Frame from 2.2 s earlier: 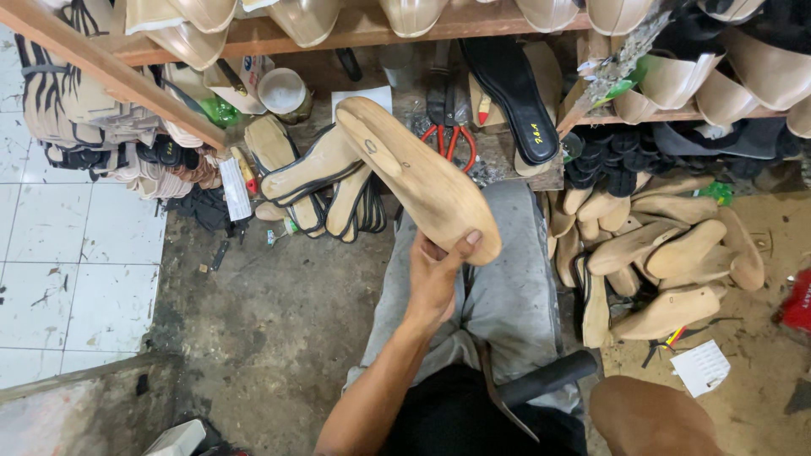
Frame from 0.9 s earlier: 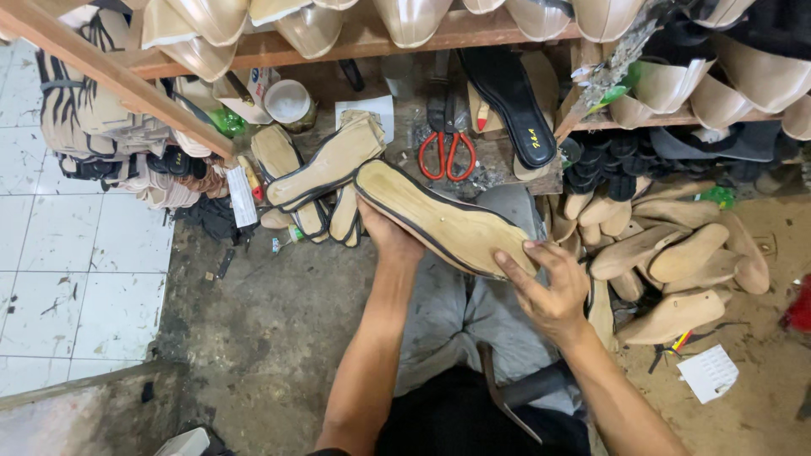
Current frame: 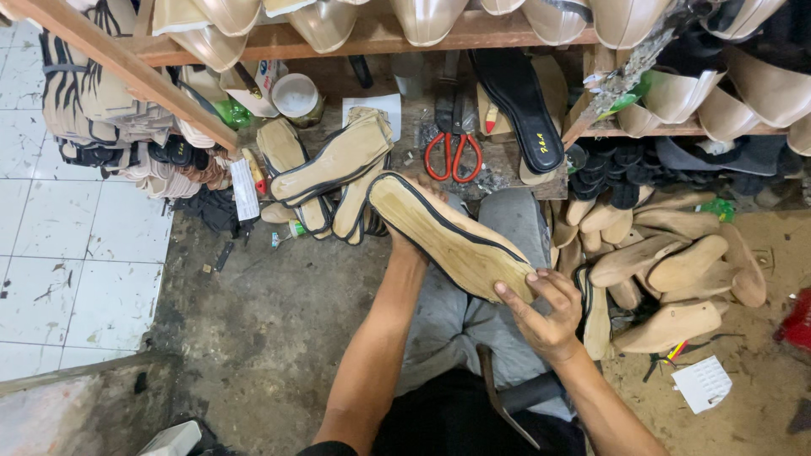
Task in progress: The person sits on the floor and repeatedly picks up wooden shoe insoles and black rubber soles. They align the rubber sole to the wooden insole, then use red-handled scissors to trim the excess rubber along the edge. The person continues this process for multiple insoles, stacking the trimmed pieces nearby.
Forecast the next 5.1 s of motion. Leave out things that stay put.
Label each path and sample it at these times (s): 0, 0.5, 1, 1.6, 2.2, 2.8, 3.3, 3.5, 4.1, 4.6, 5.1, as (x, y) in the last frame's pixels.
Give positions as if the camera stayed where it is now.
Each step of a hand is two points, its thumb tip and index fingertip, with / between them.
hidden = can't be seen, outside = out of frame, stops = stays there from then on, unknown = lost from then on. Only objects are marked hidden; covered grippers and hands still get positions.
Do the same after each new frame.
wooden shoe last with attached insole: (452, 237) (456, 238) (464, 225) (492, 303) (486, 260) (479, 269) (486, 259) (496, 259) (627, 255) (645, 387) (615, 397)
left hand: (392, 187)/(412, 185) (389, 182)/(417, 182) (376, 197)/(413, 176) (449, 299)/(488, 308) (441, 245)/(459, 218) (473, 239)/(479, 197) (460, 228)/(473, 188) (472, 225)/(480, 186) (422, 252)/(415, 223) stops
right hand: (510, 289)/(498, 287) (509, 292)/(500, 288) (530, 277)/(540, 254) (544, 232)/(538, 249) (488, 330)/(525, 276) (484, 344)/(516, 295) (504, 370)/(504, 308) (508, 373)/(510, 310) (628, 363)/(624, 330) (639, 382)/(622, 369) (635, 370)/(620, 367)

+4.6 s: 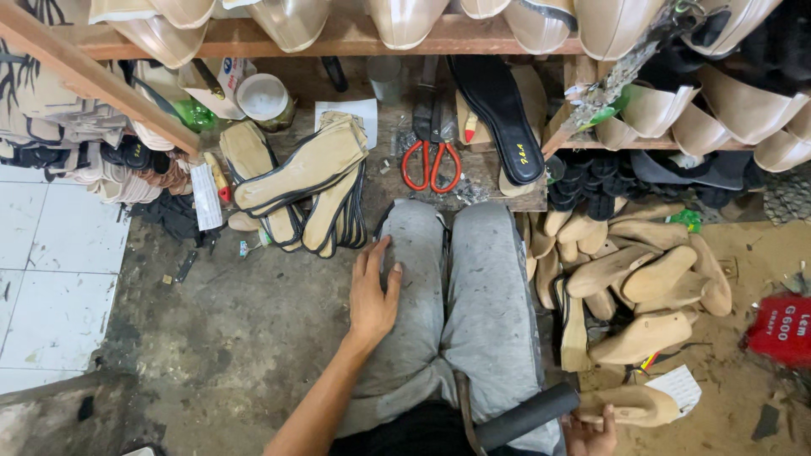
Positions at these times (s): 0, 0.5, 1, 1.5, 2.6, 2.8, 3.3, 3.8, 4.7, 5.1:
wooden shoe last with attached insole: (625, 407) (593, 416) (582, 409) stops
wooden shoe last: (642, 338) (642, 338) (642, 338) (642, 338) (642, 338) (642, 338) (642, 338) (642, 338) (642, 338) (645, 322)
black insole with tan underside: (302, 170) (302, 170) (302, 170) (292, 172) (481, 170) (474, 214) (436, 267) (459, 275) (459, 274) (463, 269)
left hand: (397, 267)/(384, 238) (395, 266)/(385, 237) (394, 266)/(383, 238) (355, 175)/(344, 138) (419, 161)/(408, 133) (374, 175)/(359, 143) (404, 217)/(462, 219) (442, 231)/(488, 235) (438, 230)/(485, 238) (442, 226)/(489, 231)
right hand: (616, 396)/(599, 383) (611, 383)/(597, 379) (591, 357)/(585, 357) (616, 258)/(620, 246) (480, 243)/(508, 187) (476, 281)/(496, 223) (563, 271)/(565, 256) (581, 295)/(574, 292) (599, 323)/(598, 324) (614, 314)/(612, 309)

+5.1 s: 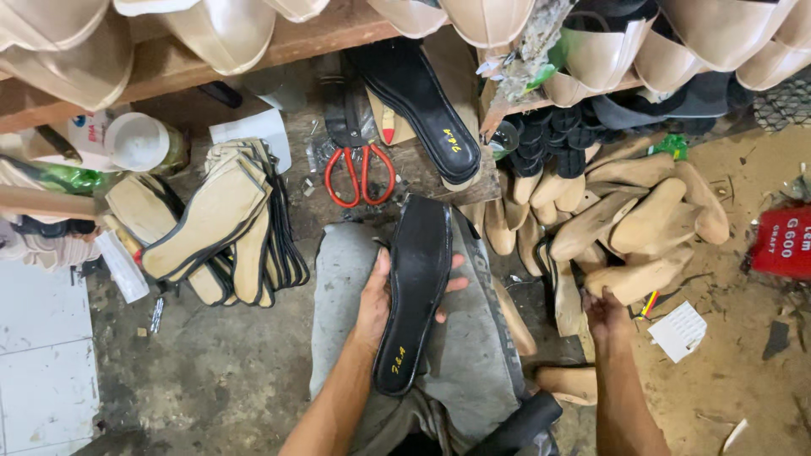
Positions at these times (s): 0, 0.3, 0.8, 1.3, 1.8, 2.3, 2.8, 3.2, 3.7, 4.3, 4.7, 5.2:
wooden shoe last: (637, 276) (644, 272) (473, 311) (430, 311) (430, 311) (430, 311) (425, 310) (405, 294) (371, 281) (325, 230) (328, 249) (361, 278)
black insole with tan underside: (413, 293) (394, 306) (298, 344) (274, 295) (389, 97) (405, 87) (405, 102) stops
black insole with tan underside: (205, 219) (205, 219) (205, 219) (205, 219) (202, 212) (194, 210) (227, 326) (353, 304) (358, 298) (316, 242) (312, 267) (345, 285)
left hand: (379, 249)/(438, 236) (354, 259)/(415, 242) (239, 314)/(302, 273) (232, 295)/(279, 233) (245, 230)/(198, 179) (227, 231)/(189, 175) (149, 328)/(208, 272) (311, 305)/(333, 253) (314, 267)/(361, 228) (235, 215)/(305, 172) (249, 250)/(313, 196) (238, 271)/(318, 203)
right hand: (603, 272)/(601, 266) (668, 347)/(654, 313) (401, 258)/(400, 254) (333, 362)/(306, 263) (433, 151)/(414, 74) (422, 127)/(426, 66) (436, 356)/(409, 295) (403, 364)/(421, 278) (413, 344)/(396, 292) (393, 340)/(399, 276) (396, 370)/(373, 317) (413, 403)/(416, 320)

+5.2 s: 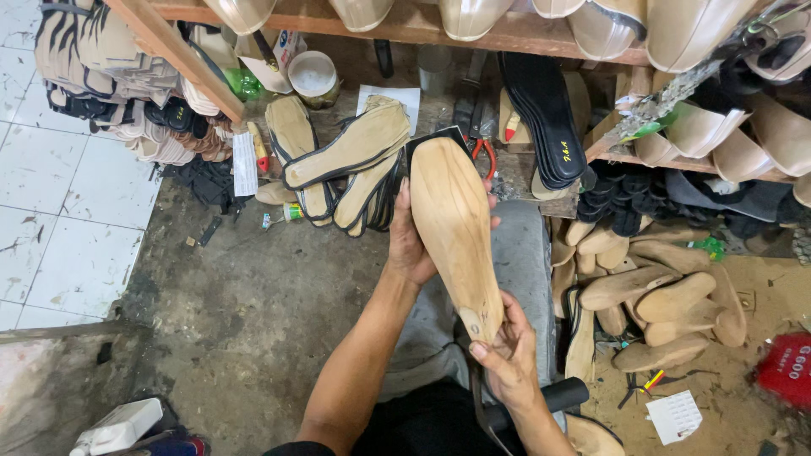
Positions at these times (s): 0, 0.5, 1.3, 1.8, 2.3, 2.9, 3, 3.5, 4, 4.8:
wooden shoe last: (457, 237) (476, 241) (506, 243) (505, 244) (494, 240) stops
black insole with tan underside: (454, 232) (471, 236) (502, 235) (503, 233) (495, 238) (500, 235) (500, 234) (495, 238) (506, 239) (505, 239)
cobbler's hammer with black handle: (530, 405) (530, 405) (530, 405) (530, 405) (530, 405) (530, 405) (530, 405) (530, 405) (530, 405) (526, 353)
left hand: (400, 183)/(465, 160) (430, 221)/(489, 181) (515, 253)/(550, 248) (515, 219)/(535, 214) (487, 255)/(496, 236) (488, 255)/(497, 236) (490, 253)/(498, 236) (494, 251)/(499, 236) (492, 253)/(499, 237) (499, 249)/(500, 241)
right hand: (474, 344)/(486, 288) (506, 343)/(480, 290) (548, 278)/(559, 249) (527, 290)/(502, 245) (545, 246)/(523, 227) (501, 167)/(501, 170) (499, 167)/(500, 170) (528, 238)/(521, 226) (504, 246)/(513, 223) (522, 374)/(536, 346)

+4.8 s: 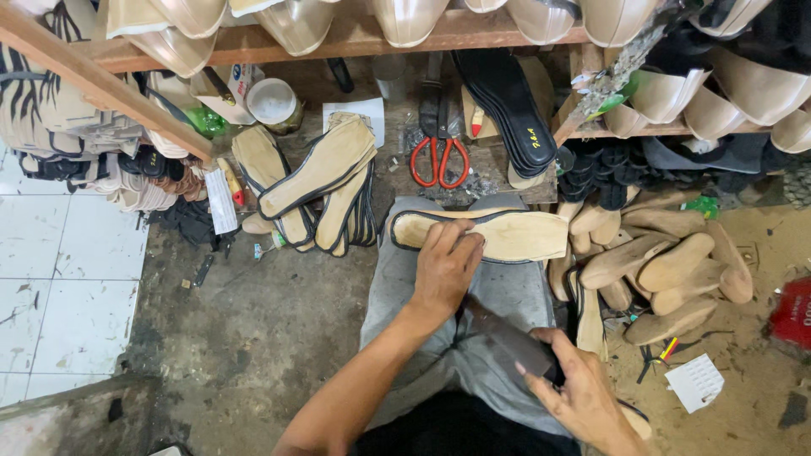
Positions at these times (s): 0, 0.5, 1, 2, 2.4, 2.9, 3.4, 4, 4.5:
wooden shoe last: (480, 233) (480, 233) (480, 231) (481, 227) (482, 226) (410, 183) (435, 212) (409, 303) (418, 328)
black insole with tan underside: (480, 236) (480, 235) (480, 234) (481, 231) (482, 228) (455, 218) (427, 207) (405, 295) (414, 321)
cobbler's hammer with black handle: (522, 347) (540, 290) (534, 284) (549, 317) (537, 402) (520, 412) stops
left hand: (480, 246)/(480, 237) (477, 246)/(479, 234) (486, 250)/(476, 213) (466, 254)/(479, 216) (464, 244)/(493, 208) (381, 186)/(424, 161) (412, 228)/(419, 188) (388, 244)/(389, 232) (399, 269)/(400, 260)
right hand: (524, 368)/(534, 337) (523, 303)/(547, 281) (518, 301)/(541, 276) (535, 328)/(543, 309) (564, 343)/(564, 343) (486, 292)/(479, 276) (468, 319)/(462, 266) (454, 179)/(453, 178) (429, 151)/(448, 131)

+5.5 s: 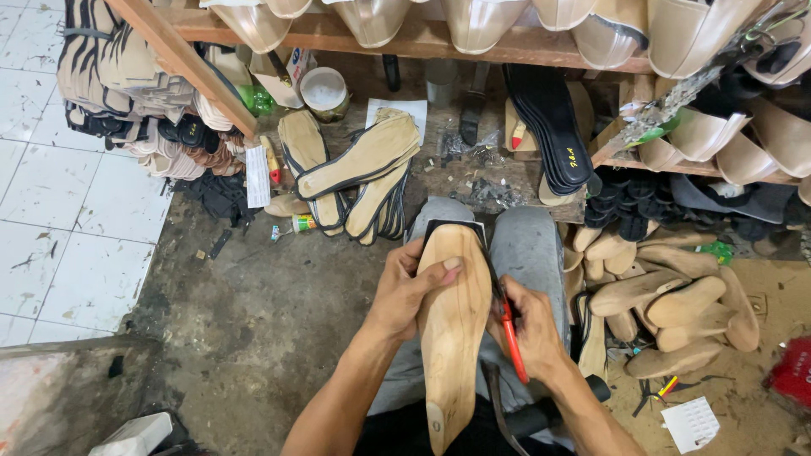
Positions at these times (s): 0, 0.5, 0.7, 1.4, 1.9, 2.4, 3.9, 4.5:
wooden shoe last: (452, 329) (447, 335) (445, 338) (406, 330) (425, 330) (463, 283) (379, 186) (388, 192)
black insole with tan underside: (454, 323) (450, 329) (448, 332) (409, 324) (425, 325) hidden (394, 171) (402, 178)
red-handled scissors: (504, 310) (516, 310) (521, 306) (554, 307) (542, 290) (597, 328) (513, 303) (512, 295)
left hand: (455, 267)/(462, 252) (466, 285)/(472, 264) (469, 297)/(478, 273) (464, 313)/(471, 286) (476, 300)/(480, 281) (405, 237)/(398, 213) (454, 262)/(436, 226) (460, 267)/(442, 228)
right hand: (491, 314)/(509, 308) (494, 311)/(522, 310) (500, 318)/(519, 301) (549, 316)/(571, 309) (535, 313)/(559, 298) (543, 363)/(560, 323) (497, 300)/(518, 307) (498, 285)/(510, 290)

